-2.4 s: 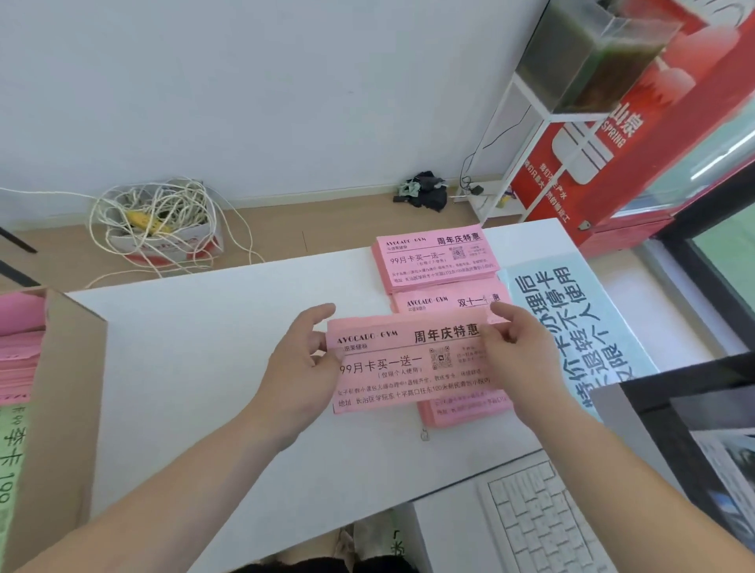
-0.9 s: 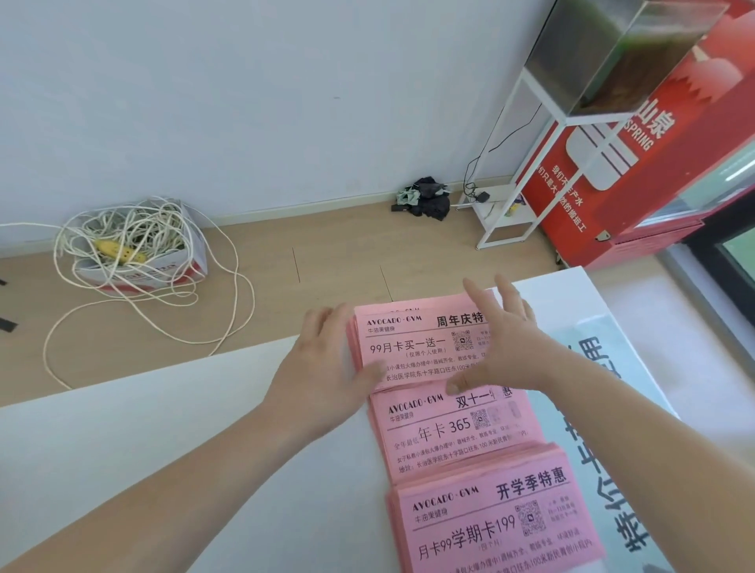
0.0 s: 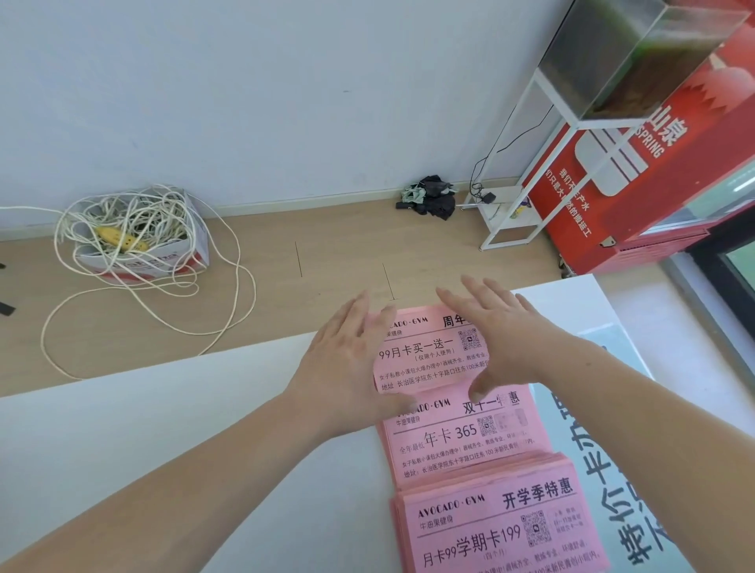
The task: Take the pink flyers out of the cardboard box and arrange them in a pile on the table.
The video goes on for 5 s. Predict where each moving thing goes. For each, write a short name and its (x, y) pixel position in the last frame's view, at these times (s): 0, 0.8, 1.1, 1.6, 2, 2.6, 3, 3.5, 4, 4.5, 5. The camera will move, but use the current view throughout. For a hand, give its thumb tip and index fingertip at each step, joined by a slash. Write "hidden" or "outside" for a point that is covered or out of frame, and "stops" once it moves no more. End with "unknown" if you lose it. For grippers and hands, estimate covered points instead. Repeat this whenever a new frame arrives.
bunch of pink anniversary flyers: (432, 347) (434, 341) (439, 341) (452, 325) stops
left hand: (417, 399)/(390, 296) (397, 388)/(384, 357) (370, 411)/(366, 360) outside outside outside outside outside outside outside outside
right hand: (467, 399)/(441, 280) (469, 389)/(475, 303) (470, 390)/(479, 298) outside/(112, 514) outside outside outside outside outside outside outside

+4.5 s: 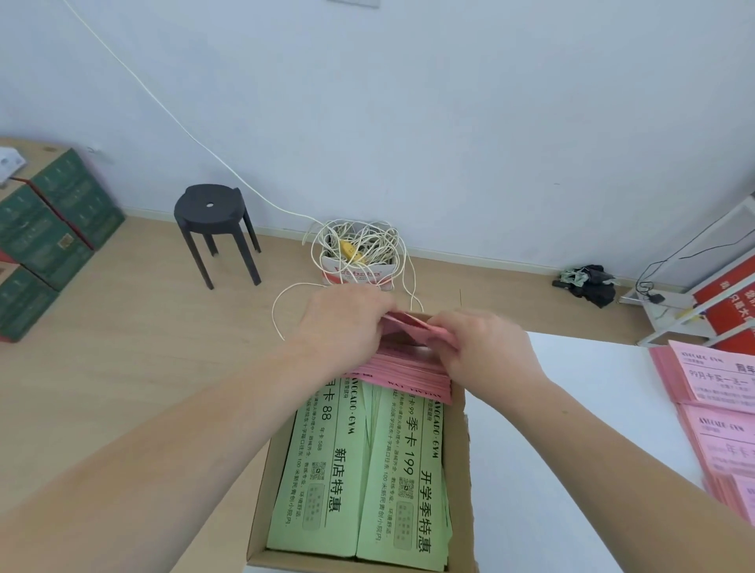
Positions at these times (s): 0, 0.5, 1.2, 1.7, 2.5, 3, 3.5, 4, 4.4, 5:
bunch of pink flyers: (407, 328) (539, 365) (582, 514) (570, 494) (572, 475) (586, 483) (593, 496) (583, 491) (591, 483) (572, 483)
left hand: (391, 312)/(393, 316) (539, 369)/(541, 375) (561, 515)/(546, 483) (581, 560)/(561, 509) (553, 489)/(545, 455) (596, 503)/(584, 487) (574, 509)/(591, 487) (583, 519)/(596, 500) (576, 512)/(605, 465) (552, 499)/(560, 463)
right hand: (427, 338)/(429, 330) (605, 354)/(654, 299) (681, 521)/(703, 482) (631, 505)/(625, 458) (630, 557)/(605, 470) (626, 552)/(607, 482) (646, 529)/(627, 471) (675, 514)/(660, 497) (677, 503)/(655, 467) (664, 499)/(642, 475)

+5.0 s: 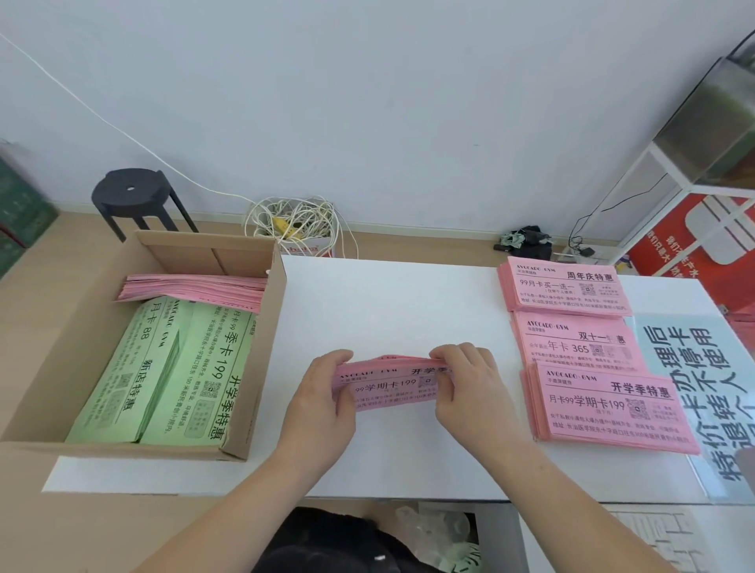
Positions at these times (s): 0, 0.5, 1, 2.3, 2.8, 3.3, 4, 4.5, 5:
bunch of pink flyers: (393, 383) (391, 392) (390, 382) (372, 372) (377, 372) (375, 371) (384, 384) (397, 387) (395, 355)
left hand: (345, 387)/(351, 354) (346, 368)/(344, 335) (336, 384)/(338, 354) (359, 420)/(377, 392) (363, 409)/(378, 390) (354, 376)/(360, 380) (343, 380)/(331, 348) (366, 381)/(348, 361) (362, 365)/(363, 359)
right hand: (446, 377)/(430, 359) (396, 403)/(405, 355) (372, 433)/(379, 376) (375, 367)/(383, 409) (379, 373)/(402, 328) (375, 366)/(395, 330) (400, 397)/(404, 358) (404, 416)/(423, 365) (463, 372)/(447, 349)

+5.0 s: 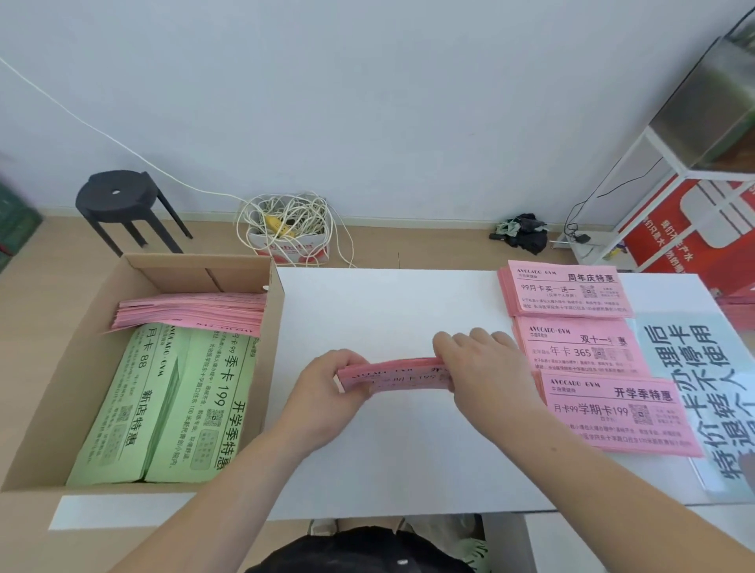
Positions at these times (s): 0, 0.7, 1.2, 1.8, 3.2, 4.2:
bunch of pink flyers: (401, 375) (413, 368) (409, 367) (416, 357) (612, 407) (610, 408)
left hand: (368, 386)/(369, 380) (367, 378)/(372, 375) (343, 352)/(357, 362) (345, 364)/(354, 363) (586, 449)/(569, 381) (586, 459)/(580, 356)
right hand: (470, 388)/(454, 367) (444, 356)/(464, 348) (450, 341)/(459, 343) (475, 356)/(471, 346) (624, 467)/(660, 373) (614, 462)/(591, 347)

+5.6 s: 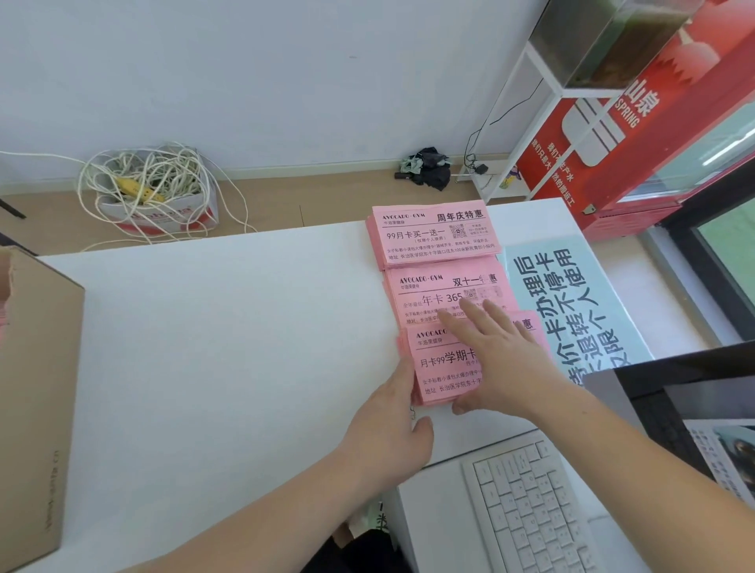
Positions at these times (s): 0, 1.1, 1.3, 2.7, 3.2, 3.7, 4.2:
bunch of pink flyers: hidden outside outside outside (116, 251) (202, 404) (216, 403)
left hand: (422, 420)/(427, 340) outside outside outside (53, 355)/(58, 288) (144, 459)/(157, 410) (137, 431)/(158, 369)
right hand: (448, 407)/(444, 300) outside outside outside (180, 284)/(172, 285) (259, 386)/(270, 373) (210, 453)/(206, 436)

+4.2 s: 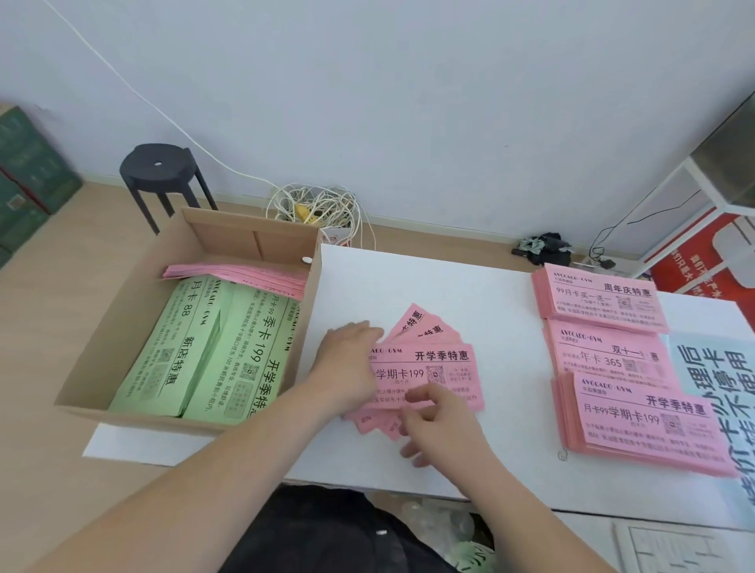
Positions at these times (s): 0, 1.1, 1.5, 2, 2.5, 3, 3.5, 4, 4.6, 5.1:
left hand: (363, 374)/(376, 336) (381, 395)/(381, 311) (360, 382)/(355, 336) (372, 402)/(388, 375) (378, 407)/(406, 383) (355, 377)/(375, 349) (359, 367)/(387, 342) (389, 409)/(409, 376) (365, 382)/(380, 358) (360, 380)/(383, 365)
right hand: (410, 411)/(407, 397) (407, 363)/(432, 325) (416, 388)/(424, 393) (412, 358)/(421, 381) (410, 342)/(435, 381) (414, 337)/(439, 385) (430, 342)/(440, 384) (421, 348)/(434, 387) (417, 344)/(435, 388) (444, 387)/(420, 359)

